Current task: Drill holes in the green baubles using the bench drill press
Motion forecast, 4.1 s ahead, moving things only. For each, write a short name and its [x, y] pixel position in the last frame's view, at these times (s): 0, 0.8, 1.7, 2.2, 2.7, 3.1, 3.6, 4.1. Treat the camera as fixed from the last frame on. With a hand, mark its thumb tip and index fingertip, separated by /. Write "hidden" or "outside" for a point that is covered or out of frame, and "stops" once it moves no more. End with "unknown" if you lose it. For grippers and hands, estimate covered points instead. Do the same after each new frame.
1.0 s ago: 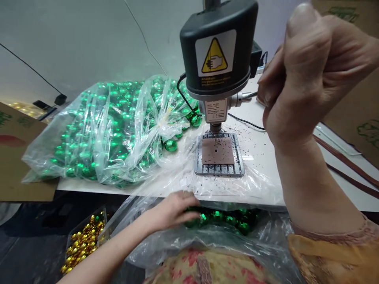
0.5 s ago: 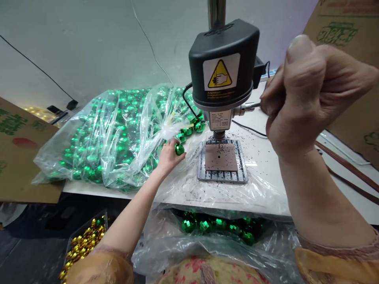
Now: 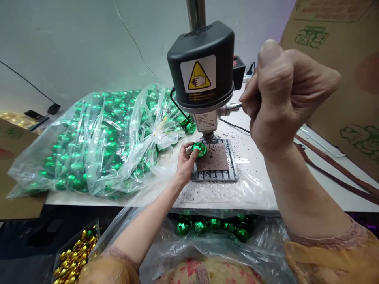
drill press feed lever: [240, 106] [244, 104] hidden hidden [241, 114] [239, 106] [236, 106] [239, 104]
green faceted bauble: [200, 149] [213, 152] [210, 152] [210, 152] [210, 153] [188, 211] hidden hidden
green faceted bauble: hidden hidden hidden hidden hidden hidden [177, 135] [185, 146]
left hand: [199, 147]/[194, 144] [216, 157]/[209, 146] [216, 157]/[209, 146] [216, 157]/[209, 146] [216, 157]/[209, 146] [202, 218]/[196, 201] [173, 144]/[180, 138] [182, 142]/[185, 135]

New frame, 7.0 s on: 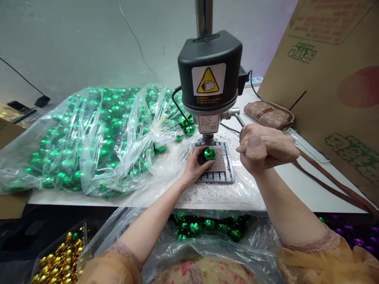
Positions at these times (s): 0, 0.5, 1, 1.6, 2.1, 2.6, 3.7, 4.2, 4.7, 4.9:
drill press feed lever: hidden [243, 115] [241, 113] [242, 109] [245, 111] [248, 109] [244, 118] [244, 120] [243, 122] [244, 116]
green faceted bauble: [210, 155] [202, 166] hidden hidden hidden hidden hidden hidden hidden hidden
green faceted bauble: hidden hidden hidden [182, 138] [198, 150] [204, 151] [210, 155] stops
left hand: [213, 160]/[208, 148] [208, 172]/[202, 161] [181, 162]/[184, 161] [180, 134]/[182, 129] [199, 147]/[197, 141] [206, 152]/[202, 144] [213, 159]/[207, 148] stops

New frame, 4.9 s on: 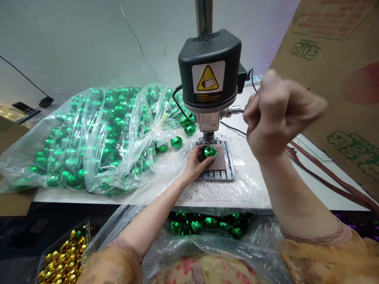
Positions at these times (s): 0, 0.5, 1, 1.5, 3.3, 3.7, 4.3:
green faceted bauble: [176, 142] [176, 142] [190, 145] [203, 149] [211, 151] [212, 151] [194, 219]
left hand: [214, 156]/[207, 146] [187, 200]/[186, 194] unknown
right hand: [264, 80]/[244, 120] [279, 42]/[250, 101] [271, 53]/[245, 100] [277, 44]/[248, 99] unknown

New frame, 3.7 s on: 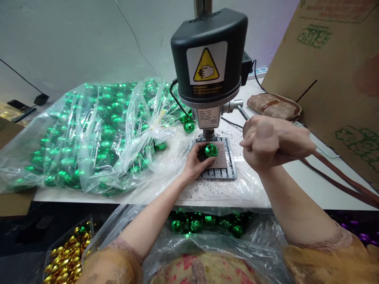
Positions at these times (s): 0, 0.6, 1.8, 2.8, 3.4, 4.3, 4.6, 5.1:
drill press feed lever: [245, 115] [245, 103] [244, 100] [250, 99] [249, 106] [247, 103] stops
green faceted bauble: [211, 151] [193, 224] hidden hidden hidden hidden hidden hidden
green faceted bauble: [189, 126] [189, 126] hidden [208, 150] [211, 151] [211, 152] [209, 152] hidden
left hand: [215, 157]/[208, 145] [198, 238]/[197, 220] unknown
right hand: [257, 124]/[248, 145] [283, 28]/[253, 99] [279, 42]/[255, 100] [287, 32]/[256, 104] [283, 80]/[247, 125] unknown

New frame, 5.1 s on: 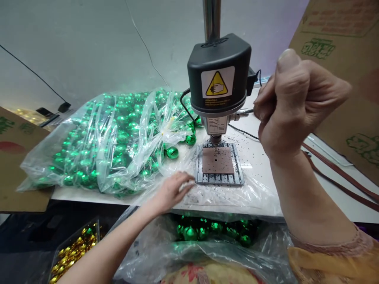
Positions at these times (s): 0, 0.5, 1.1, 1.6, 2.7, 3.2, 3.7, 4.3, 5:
green faceted bauble: [190, 139] [200, 145] [208, 151] [194, 161] hidden hidden hidden hidden hidden
green faceted bauble: [172, 152] [172, 152] [172, 152] [172, 152] [172, 152] [172, 152] [172, 152] [170, 153] [197, 164]
right hand: [281, 54]/[256, 106] [281, 61]/[260, 108] [291, 58]/[259, 109] [279, 66]/[258, 112] unknown

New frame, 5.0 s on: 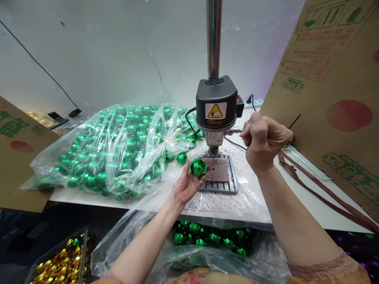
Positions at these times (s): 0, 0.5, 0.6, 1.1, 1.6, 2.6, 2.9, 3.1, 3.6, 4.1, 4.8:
green faceted bauble: [198, 167] [201, 171] [201, 169] [203, 161] [210, 161] [214, 162] [212, 161] [213, 162] [215, 164] stops
left hand: [194, 160]/[200, 161] [198, 170]/[200, 160] [197, 164]/[199, 159] [205, 158]/[200, 155] [210, 160]/[206, 154] [217, 165]/[211, 156] [214, 163]/[211, 155] [216, 165]/[211, 156] [219, 170]/[213, 158] stops
right hand: [253, 115]/[240, 138] [255, 115]/[241, 137] [255, 115]/[241, 137] [254, 115]/[242, 138] [256, 115]/[241, 137] [255, 96]/[243, 125] [254, 96]/[242, 123] [254, 95]/[243, 123] [255, 96]/[244, 125] [253, 120]/[242, 142] [252, 131]/[242, 151]

